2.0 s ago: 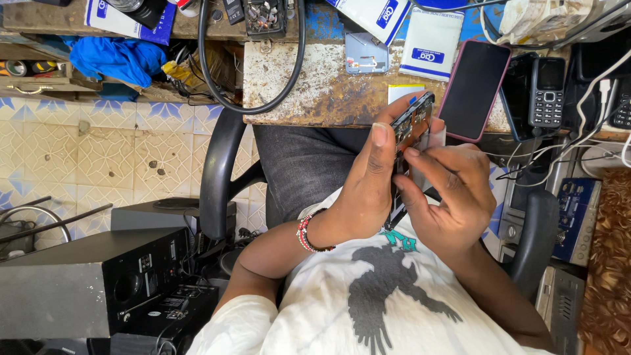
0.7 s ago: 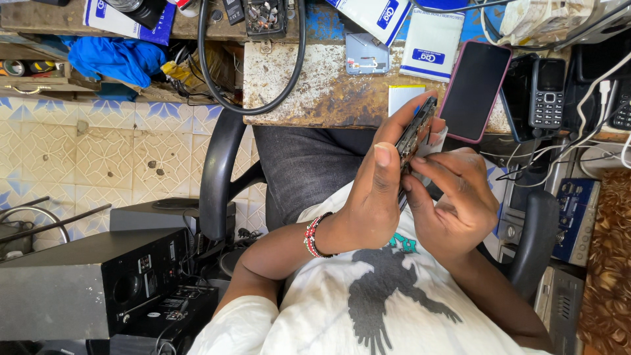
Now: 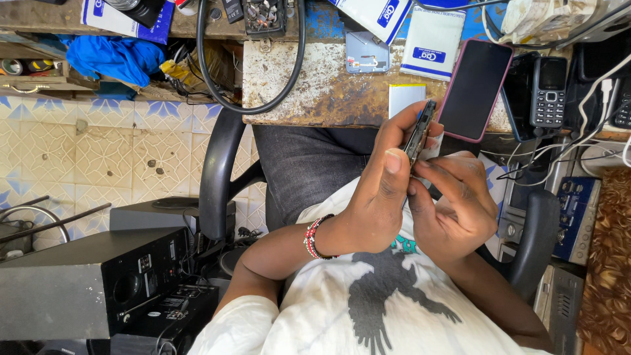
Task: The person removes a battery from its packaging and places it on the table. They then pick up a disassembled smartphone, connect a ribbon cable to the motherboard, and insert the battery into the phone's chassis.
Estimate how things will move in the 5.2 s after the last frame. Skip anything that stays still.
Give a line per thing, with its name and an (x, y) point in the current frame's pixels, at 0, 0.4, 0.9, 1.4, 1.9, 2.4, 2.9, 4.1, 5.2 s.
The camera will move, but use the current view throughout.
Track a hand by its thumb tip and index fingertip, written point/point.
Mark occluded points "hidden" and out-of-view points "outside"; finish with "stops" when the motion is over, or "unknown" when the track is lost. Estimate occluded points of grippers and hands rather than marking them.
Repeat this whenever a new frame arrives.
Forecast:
disassembled smartphone: (414, 148) (412, 150) (416, 157) (411, 172) (405, 169) (438, 167) (440, 187) (432, 187) (434, 185)
left hand: (393, 157)/(421, 105) (394, 160)/(419, 104) (400, 152)/(433, 115) (385, 121)/(448, 116) (372, 137)/(394, 98) (426, 164)/(428, 119) (430, 182)/(443, 137) (416, 182)/(427, 149) (418, 177)/(431, 136)
right hand: (412, 175)/(421, 166) (417, 182)/(416, 167) (414, 176)/(414, 172) (419, 181)/(431, 163) (418, 181)/(419, 151) (442, 194)/(451, 180) (441, 216)/(467, 198) (437, 220)/(455, 213) (439, 215)/(465, 206)

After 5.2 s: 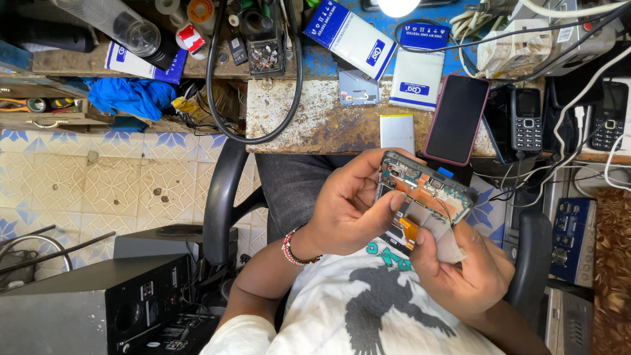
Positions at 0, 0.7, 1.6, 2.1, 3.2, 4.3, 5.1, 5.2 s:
disassembled smartphone: (418, 204) (420, 205) (417, 197) (400, 190) (403, 202) (397, 210) (389, 204) (388, 203)
left hand: (400, 196)/(410, 160) (405, 201)/(412, 176) (419, 208)/(429, 170) (412, 190)/(432, 150) (410, 188)/(423, 160) (377, 174)/(415, 148) (366, 173)/(406, 133) (367, 176)/(404, 131)
right hand: (426, 232)/(450, 224) (429, 231)/(447, 220) (428, 215)/(422, 205) (453, 197)/(462, 190) (418, 180)/(415, 179) (408, 206)/(404, 190) (391, 215)/(394, 191) (393, 218)/(395, 191)

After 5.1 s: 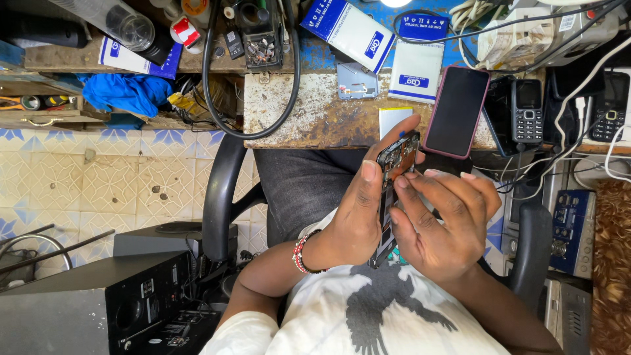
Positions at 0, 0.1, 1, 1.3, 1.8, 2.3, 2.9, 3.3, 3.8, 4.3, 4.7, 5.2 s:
disassembled smartphone: (391, 197) (390, 197) (395, 200) (396, 206) (400, 206) (401, 214) (399, 215) stops
left hand: (368, 166)/(409, 125) (370, 170)/(406, 123) (378, 173)/(422, 132) (378, 166)/(428, 138) (378, 190)/(431, 138) (384, 187)/(436, 141) (368, 199)/(430, 143) (365, 185)/(420, 139) (376, 184)/(428, 142) (377, 186)/(428, 141) (377, 198)/(430, 143) (372, 194)/(427, 144)
right hand: (394, 209)/(396, 184) (395, 212)/(397, 184) (393, 220)/(400, 194) (404, 206)/(403, 190) (407, 200)/(408, 207) (411, 200)/(409, 212) (413, 221)/(418, 202) (408, 204)/(413, 192) (412, 194)/(419, 198) (416, 188)/(421, 198) (416, 192)/(420, 202) (413, 196)/(412, 198)

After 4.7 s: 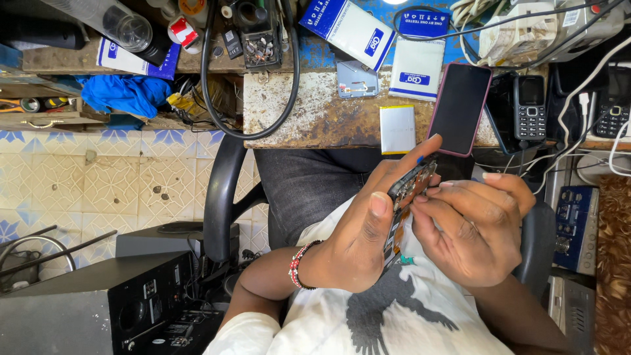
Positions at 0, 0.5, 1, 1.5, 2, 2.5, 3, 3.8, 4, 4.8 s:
disassembled smartphone: (400, 215) (396, 214) (396, 215) (404, 195) (404, 192) (402, 218) (398, 204) (404, 208) (410, 204) (425, 193)
left hand: (376, 203)/(430, 145) (371, 199)/(427, 145) (375, 190)/(427, 142) (385, 193)/(426, 145) (385, 186)/(425, 142) (372, 172)/(440, 144) (352, 158)/(441, 171) (412, 203)/(409, 162) (402, 197)/(410, 145) (415, 206)/(425, 152)
right hand: (417, 194)/(421, 204) (413, 198)/(413, 200) (412, 218)/(415, 203) (412, 207)/(409, 205) (403, 204)/(408, 201) (422, 216)/(464, 181) (411, 233)/(405, 214) (415, 236)/(434, 222) (420, 234)/(431, 221) (435, 220)/(440, 200)

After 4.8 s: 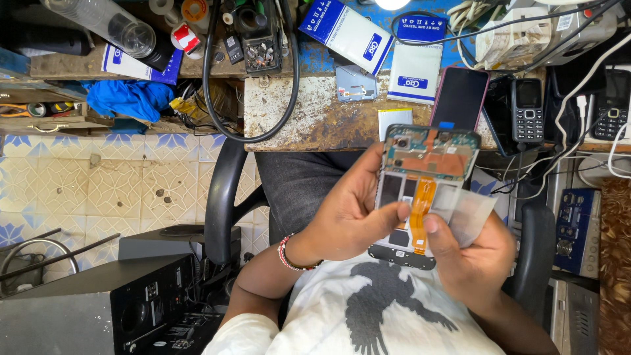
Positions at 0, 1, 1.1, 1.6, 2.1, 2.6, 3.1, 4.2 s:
disassembled smartphone: (420, 194) (416, 200) (416, 200) (397, 159) (399, 163) (406, 164) (404, 172) (340, 180)
left hand: (409, 206)/(420, 154) (406, 190)/(416, 167) (406, 190)/(415, 167) (390, 151)/(395, 124) (403, 166)/(393, 125) (395, 165)/(398, 120) (373, 163)/(436, 116) (303, 171)/(313, 146)
right hand: (431, 221)/(436, 201) (426, 224)/(430, 219) (425, 224)/(431, 226) (421, 205)/(436, 186) (378, 235)/(385, 191) (405, 203)/(407, 193) (415, 210)/(402, 197) (397, 226)/(394, 196)

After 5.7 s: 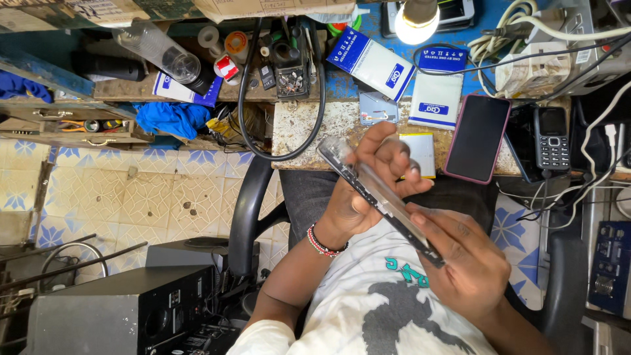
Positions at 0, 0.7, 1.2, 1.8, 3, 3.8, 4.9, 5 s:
disassembled smartphone: (381, 201) (346, 156) (306, 159) (309, 178) (322, 189) stops
silver phone battery with yellow edges: (418, 155) (418, 155) (418, 155) (429, 151) (339, 204) (342, 207) stops
left hand: (358, 203)/(393, 126) (309, 118)/(378, 118) (271, 129)/(336, 130) (280, 144)/(342, 150) (301, 156)/(352, 168) (306, 159)/(355, 173) (308, 162)/(344, 170) (306, 161)/(345, 170)
right hand: (418, 236)/(417, 215) (402, 204)/(405, 174) (390, 187)/(396, 139) (427, 162)/(424, 155) (339, 196)/(338, 186) (344, 198)/(343, 187) (343, 191)/(345, 176) (342, 190)/(345, 175)

